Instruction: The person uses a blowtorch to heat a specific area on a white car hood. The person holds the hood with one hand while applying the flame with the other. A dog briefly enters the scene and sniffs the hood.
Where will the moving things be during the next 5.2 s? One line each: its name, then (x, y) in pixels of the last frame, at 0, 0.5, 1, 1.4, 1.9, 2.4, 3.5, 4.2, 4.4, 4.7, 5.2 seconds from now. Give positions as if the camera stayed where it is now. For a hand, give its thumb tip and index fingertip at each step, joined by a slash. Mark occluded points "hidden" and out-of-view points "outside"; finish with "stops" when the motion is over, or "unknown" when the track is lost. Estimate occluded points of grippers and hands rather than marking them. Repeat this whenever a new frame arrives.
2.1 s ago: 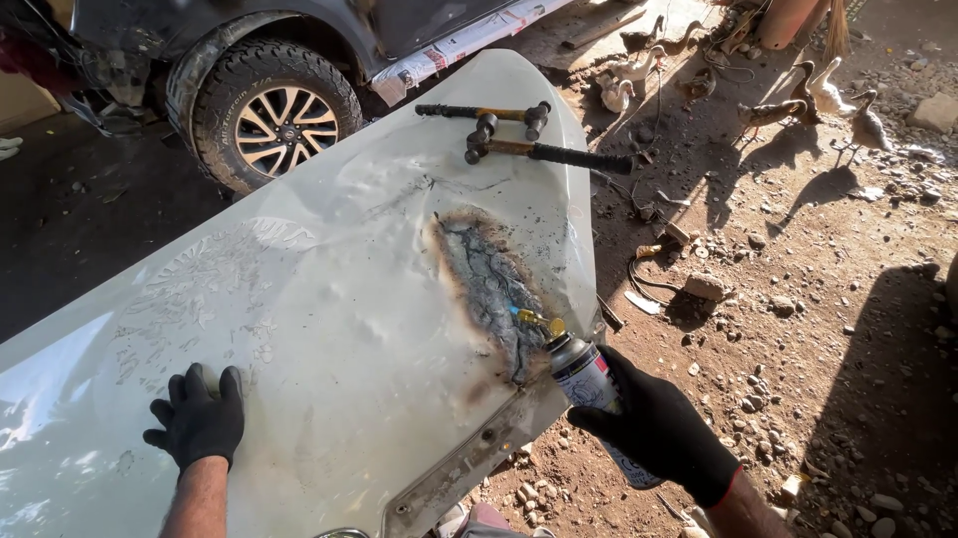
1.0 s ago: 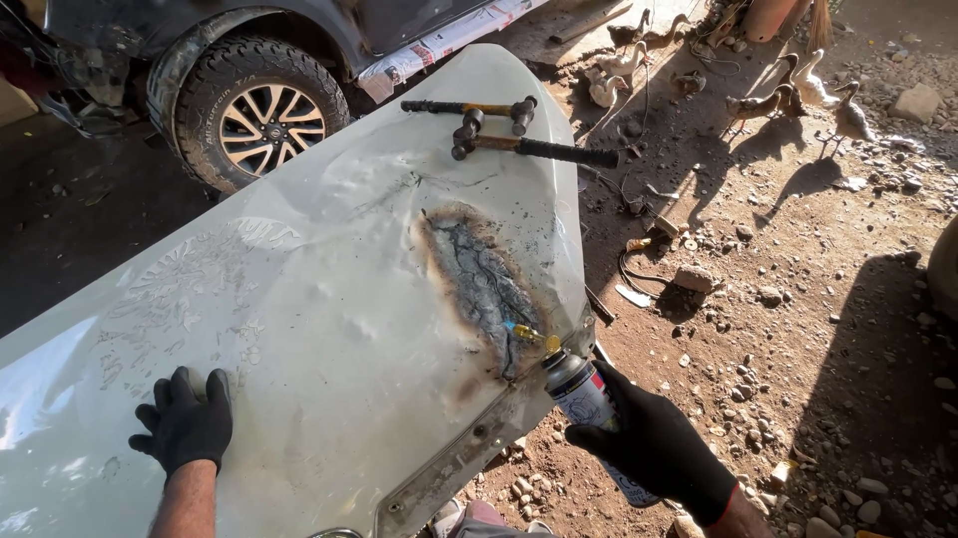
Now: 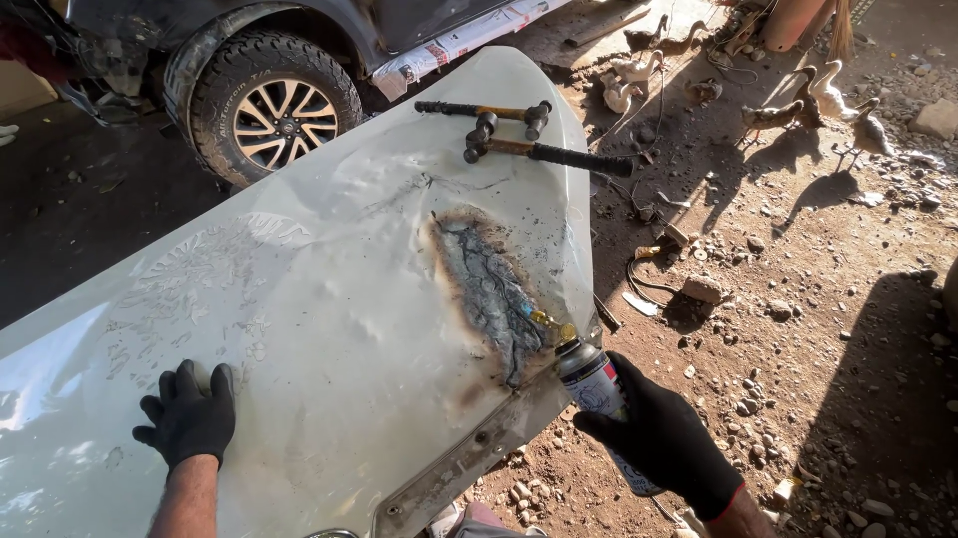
gas canister blowtorch with brass nozzle: (594, 390) (598, 397) (602, 384) (605, 391) (598, 424) (595, 433) (574, 421) (588, 443) stops
right hand: (574, 420)/(601, 359) (577, 428)/(604, 361) (581, 414)/(616, 349) (583, 421)/(618, 356) (576, 453)/(605, 388) (578, 468)/(604, 395) (557, 456)/(585, 375) (574, 477)/(596, 400) stops

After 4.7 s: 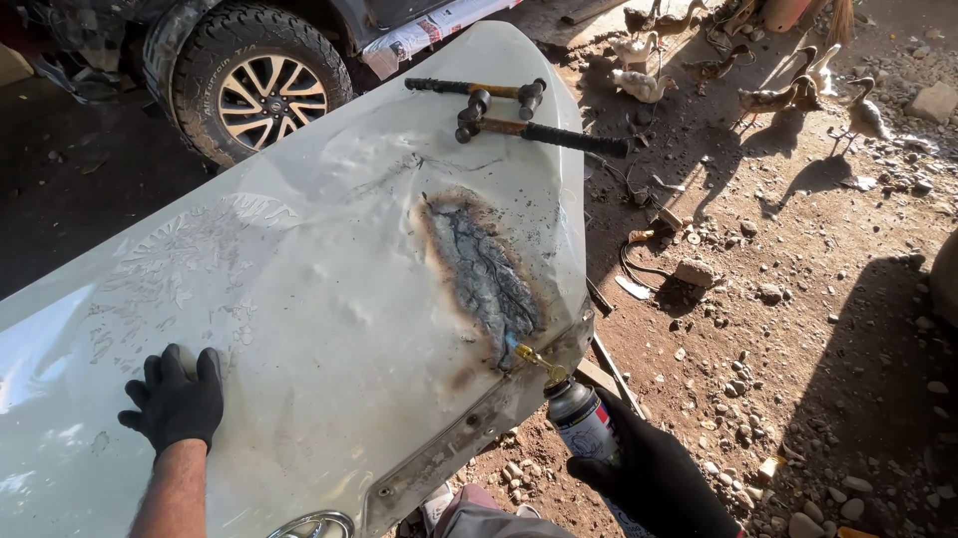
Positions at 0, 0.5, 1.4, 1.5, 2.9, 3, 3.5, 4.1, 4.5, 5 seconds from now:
gas canister blowtorch with brass nozzle: (584, 429) (585, 430) (587, 438) (588, 441) (582, 454) (582, 453) (582, 454) (589, 450) stops
right hand: (566, 466)/(588, 383) (568, 466)/(592, 385) (571, 479)/(598, 396) (570, 481)/(597, 398) (567, 495)/(591, 413) (566, 495)/(590, 412) (567, 495)/(593, 414) (572, 489)/(600, 410) stops

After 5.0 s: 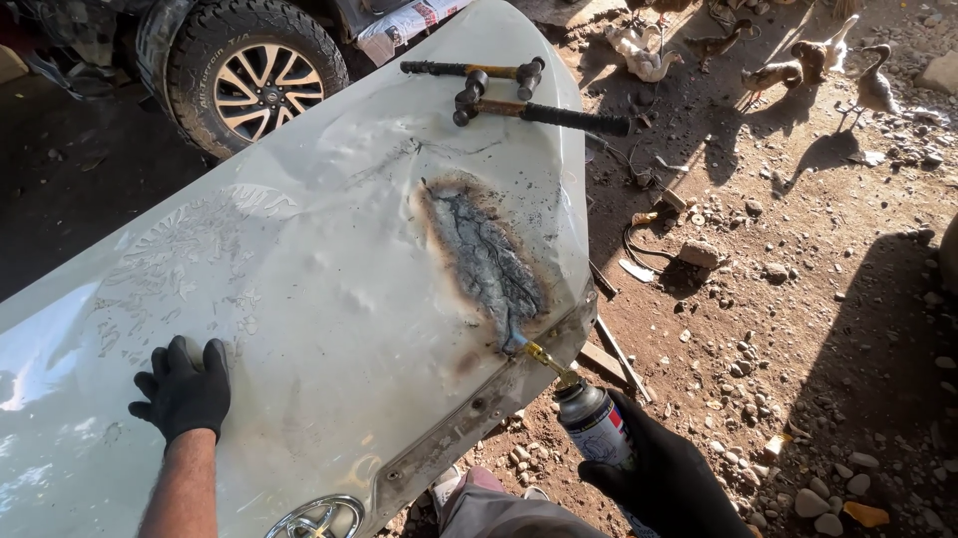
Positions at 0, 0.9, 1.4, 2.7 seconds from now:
gas canister blowtorch with brass nozzle: (596, 430) (598, 424) (595, 416) (574, 405)
right hand: (578, 471)/(604, 388) (580, 468)/(605, 382) (577, 459)/(603, 381) (553, 435)/(589, 368)

